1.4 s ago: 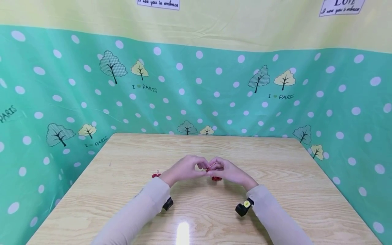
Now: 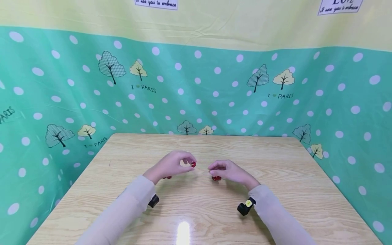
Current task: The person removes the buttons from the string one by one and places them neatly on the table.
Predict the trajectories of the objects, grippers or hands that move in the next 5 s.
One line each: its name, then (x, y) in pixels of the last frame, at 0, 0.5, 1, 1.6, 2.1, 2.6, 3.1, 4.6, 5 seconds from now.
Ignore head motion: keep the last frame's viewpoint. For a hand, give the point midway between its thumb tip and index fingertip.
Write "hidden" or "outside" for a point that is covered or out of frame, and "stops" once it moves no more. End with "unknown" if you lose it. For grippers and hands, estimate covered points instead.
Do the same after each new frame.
red button: (194, 164) (187, 162) (182, 161) (173, 158) (165, 159) (152, 166) (148, 176) stops
left hand: (192, 167) (185, 165) (180, 164) (171, 162) (163, 162) (150, 169) (145, 179) (165, 172) (178, 173)

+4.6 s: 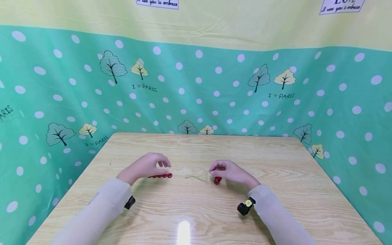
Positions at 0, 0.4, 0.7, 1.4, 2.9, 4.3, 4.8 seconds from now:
red button: hidden hidden hidden hidden (206, 166) (176, 162) (170, 161)
left hand: (165, 172) (179, 173) (194, 172) (209, 171) (204, 169) (174, 164) (168, 164)

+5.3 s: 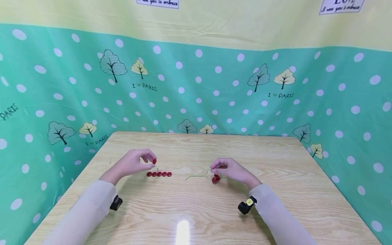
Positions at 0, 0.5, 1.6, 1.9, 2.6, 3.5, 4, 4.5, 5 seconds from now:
red button: (154, 161) (143, 169) (144, 173) (145, 173) hidden (144, 174) stops
red button: hidden hidden hidden hidden hidden hidden (212, 173) (211, 168) (211, 165)
left hand: (152, 165) (141, 173) (142, 176) (143, 174) (181, 171) (213, 181) (212, 178) (212, 172) (211, 169)

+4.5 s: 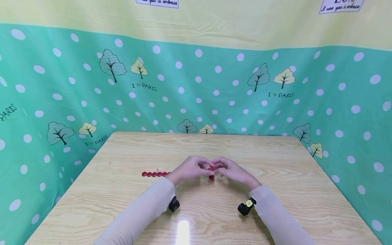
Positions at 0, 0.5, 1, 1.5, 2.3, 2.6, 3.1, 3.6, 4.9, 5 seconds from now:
red button: (211, 168) (211, 165) (204, 163) (192, 157) (177, 154) (172, 153) (161, 152) (154, 157) (140, 173) (140, 173)
left hand: (212, 172) (211, 169) (204, 165) (192, 160) (178, 156) (173, 154) (162, 154) (153, 159) (139, 174) (138, 175)

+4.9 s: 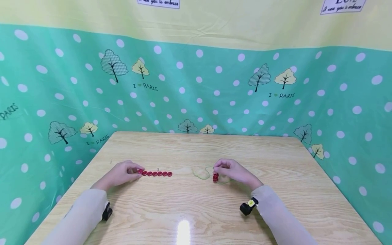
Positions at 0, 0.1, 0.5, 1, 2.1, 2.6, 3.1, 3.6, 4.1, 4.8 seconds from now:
red button: hidden hidden hidden hidden hidden hidden (213, 173) (213, 170) (213, 165) (212, 164)
left hand: (139, 174) (139, 174) (138, 174) (141, 173) (203, 174) (214, 174) (213, 179) (214, 174) (214, 169) (213, 167)

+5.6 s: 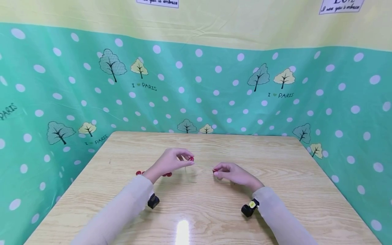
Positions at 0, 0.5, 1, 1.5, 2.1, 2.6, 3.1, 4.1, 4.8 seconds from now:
red button: (191, 159) (181, 155) (173, 153) (162, 152) (152, 149) (145, 151) (134, 160) (133, 173) (132, 174)
left hand: (191, 162) (181, 158) (172, 155) (161, 154) (151, 152) (143, 154) (133, 162) (131, 175) (138, 167)

